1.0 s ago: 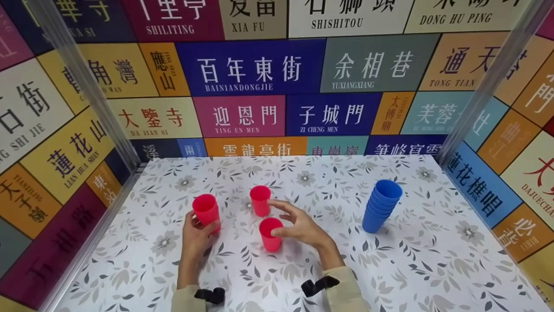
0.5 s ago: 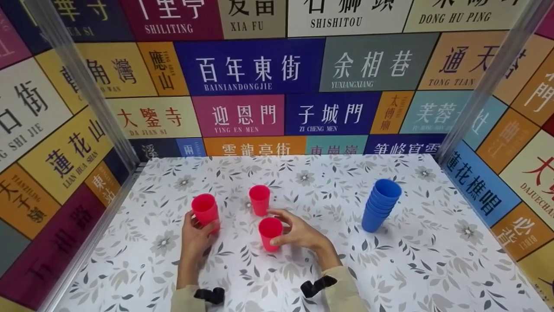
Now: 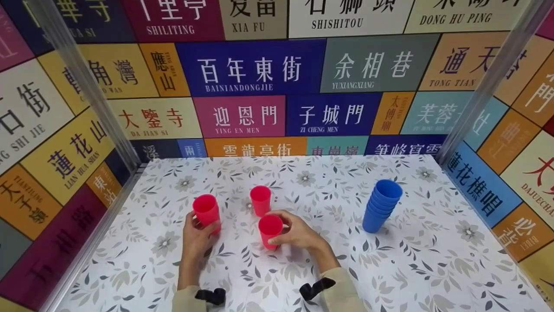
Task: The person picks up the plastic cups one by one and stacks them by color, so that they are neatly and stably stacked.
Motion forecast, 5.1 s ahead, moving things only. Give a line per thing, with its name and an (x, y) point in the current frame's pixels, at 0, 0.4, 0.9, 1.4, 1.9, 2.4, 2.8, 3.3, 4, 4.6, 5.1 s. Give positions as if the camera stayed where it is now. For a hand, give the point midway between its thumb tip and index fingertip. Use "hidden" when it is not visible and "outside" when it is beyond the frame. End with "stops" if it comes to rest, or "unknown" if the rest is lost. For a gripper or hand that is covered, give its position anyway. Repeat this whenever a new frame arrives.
red plastic cup: (271, 232) (265, 223) (256, 203) (241, 195) (228, 189) (216, 182) (205, 187) (206, 202) (207, 206) stops
right hand: (273, 223) (268, 213) (259, 193) (245, 182) (230, 177) (220, 171) (208, 177) (210, 191) (213, 197) (227, 186) (256, 177)

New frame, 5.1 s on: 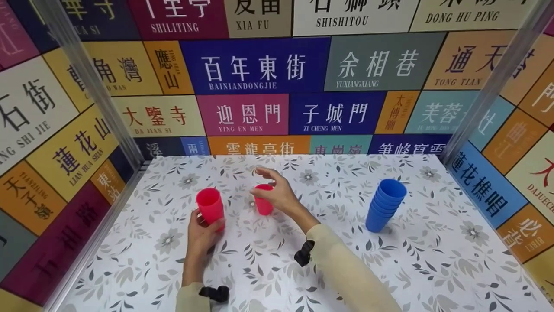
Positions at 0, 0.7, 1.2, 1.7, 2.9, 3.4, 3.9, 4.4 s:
red plastic cup: (264, 200) (265, 200) (264, 199) (255, 192) (212, 178) (199, 184) (207, 185) (208, 196)
right hand: (259, 175) (269, 188) (265, 190) (258, 184) (214, 171) (202, 175) (209, 177) (212, 186)

